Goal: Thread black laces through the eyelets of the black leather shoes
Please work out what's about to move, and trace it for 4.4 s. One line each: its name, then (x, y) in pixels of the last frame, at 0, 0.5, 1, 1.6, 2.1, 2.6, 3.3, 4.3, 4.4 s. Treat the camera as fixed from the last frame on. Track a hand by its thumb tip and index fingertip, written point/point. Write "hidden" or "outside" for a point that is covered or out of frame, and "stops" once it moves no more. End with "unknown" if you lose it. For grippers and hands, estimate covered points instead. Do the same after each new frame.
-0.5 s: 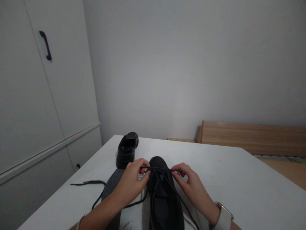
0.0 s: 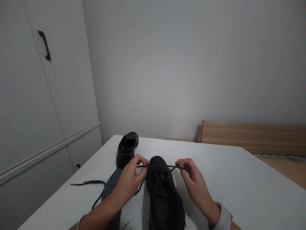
black shoelace: (163, 166) (171, 171) (168, 172) (164, 153) (160, 184) (132, 171) (121, 197) (117, 182) (117, 182)
left hand: (145, 167)/(146, 167) (146, 160)/(144, 160) (150, 169)/(147, 175) (132, 149)/(133, 152) (137, 158)/(143, 156) (135, 149)/(134, 151) (150, 173)/(138, 178) (149, 197)/(162, 166) (148, 197)/(162, 165)
right hand: (180, 166)/(179, 167) (185, 161)/(185, 162) (174, 171)/(176, 174) (195, 157)/(195, 160) (183, 158)/(179, 161) (133, 189)/(126, 170) (168, 207)/(160, 178) (166, 161)/(164, 161) (165, 166)/(162, 164)

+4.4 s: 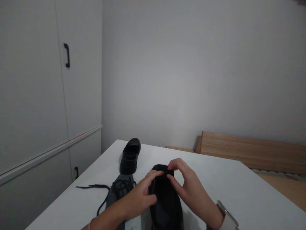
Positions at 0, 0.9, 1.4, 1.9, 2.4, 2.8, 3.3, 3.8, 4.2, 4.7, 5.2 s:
black leather shoe: (166, 198) (162, 184) (162, 182) (163, 182) (155, 202) (155, 202) (148, 207) (165, 201) (165, 202) (165, 202) (167, 198)
gray insole: hidden hidden hidden (164, 209) (194, 186) (131, 177) (129, 184) stops
left hand: (154, 203)/(166, 173) (152, 202)/(168, 174) (152, 201)/(167, 174) (157, 195)/(166, 175) (137, 154)/(148, 159) (117, 142)/(127, 145) (157, 177)/(162, 174) (160, 198)/(169, 189) (159, 198)/(168, 191) (161, 198)/(169, 190) (162, 188)/(164, 171)
right hand: (170, 174)/(168, 172) (161, 204)/(156, 210) (158, 203)/(155, 206) (163, 195)/(162, 201) (187, 165)/(170, 168) outside/(114, 212) (150, 202)/(146, 199) (170, 193)/(164, 189) (166, 196)/(163, 190) (165, 196)/(162, 190) (172, 181)/(164, 179)

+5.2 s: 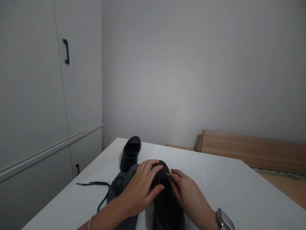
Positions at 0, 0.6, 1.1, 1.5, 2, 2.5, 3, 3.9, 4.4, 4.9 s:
black leather shoe: (167, 197) (151, 155) (147, 153) (150, 156) stops
gray insole: (129, 179) (129, 179) (129, 179) (129, 179) (129, 179) (129, 179) (129, 179) (129, 179) (129, 179) (128, 204)
left hand: (162, 186)/(164, 169) (160, 189)/(167, 176) (153, 183)/(157, 169) (152, 184)/(156, 173) (162, 212)/(170, 193) (163, 203)/(173, 177) (163, 194)/(177, 179) (164, 196)/(176, 186) (145, 165)/(151, 155) (142, 164)/(148, 156)
right hand: (172, 180)/(164, 177) (155, 149)/(157, 148) (154, 148)/(155, 143) (170, 198)/(166, 199) (169, 213)/(165, 208) (172, 205)/(169, 179) (180, 202)/(170, 180) (180, 197)/(180, 172) (160, 221)/(152, 216) (134, 219)/(132, 200)

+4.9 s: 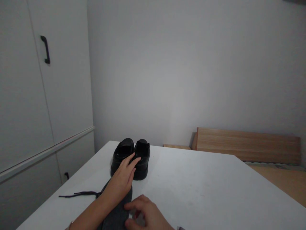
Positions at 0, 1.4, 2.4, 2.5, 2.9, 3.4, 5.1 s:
black leather shoe: (142, 159) (163, 185) (159, 184) (157, 184) (155, 183) (152, 189) hidden
gray insole: (118, 214) (175, 176) (181, 190) (182, 193) (157, 189) hidden hidden
left hand: (134, 167)/(140, 158) (162, 201)/(166, 184) (156, 208)/(153, 186) (154, 202)/(151, 189) (151, 199)/(148, 192) (153, 200)/(148, 193) (129, 169)/(126, 173)
right hand: outside/(122, 209) (169, 184)/(171, 176) unknown

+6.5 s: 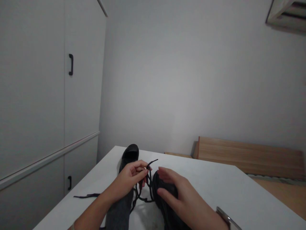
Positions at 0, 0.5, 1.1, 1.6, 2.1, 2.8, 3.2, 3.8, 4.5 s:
black shoelace: (147, 184) (152, 167) (177, 167) (164, 173) (175, 160) (184, 177) (180, 176) (180, 175) (181, 179)
left hand: (151, 170)/(150, 173) (143, 159)/(141, 160) (144, 161)/(145, 162) (154, 175)/(158, 172) (116, 152)/(120, 151) (138, 159)/(138, 158) (156, 181)/(158, 184) (158, 182)/(157, 190) (155, 187)/(156, 193)
right hand: (159, 192)/(156, 169) (167, 176)/(162, 176) (196, 171)/(193, 170) (156, 174)/(155, 173) (219, 163)/(222, 166) (200, 169)/(197, 165) (185, 175)/(180, 181) (182, 181)/(180, 189) (182, 181)/(181, 185)

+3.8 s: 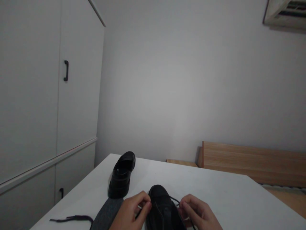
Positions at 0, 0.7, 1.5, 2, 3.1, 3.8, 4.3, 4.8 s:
black leather shoe: (163, 211) (163, 211) (163, 211) (165, 206) (171, 226) (166, 222) (167, 229) outside
black shoelace: (174, 199) (174, 202) (174, 201) (183, 220) (175, 193) (172, 197) (186, 187) (186, 175)
left hand: (152, 202)/(151, 212) (148, 208)/(150, 216) (149, 210)/(157, 207) (160, 213)/(159, 211) (174, 188)/(174, 191) (162, 198)/(161, 202) (169, 187)/(168, 185) outside/(179, 216)
right hand: (181, 201)/(180, 210) (181, 200)/(182, 204) (177, 207)/(177, 212) unknown

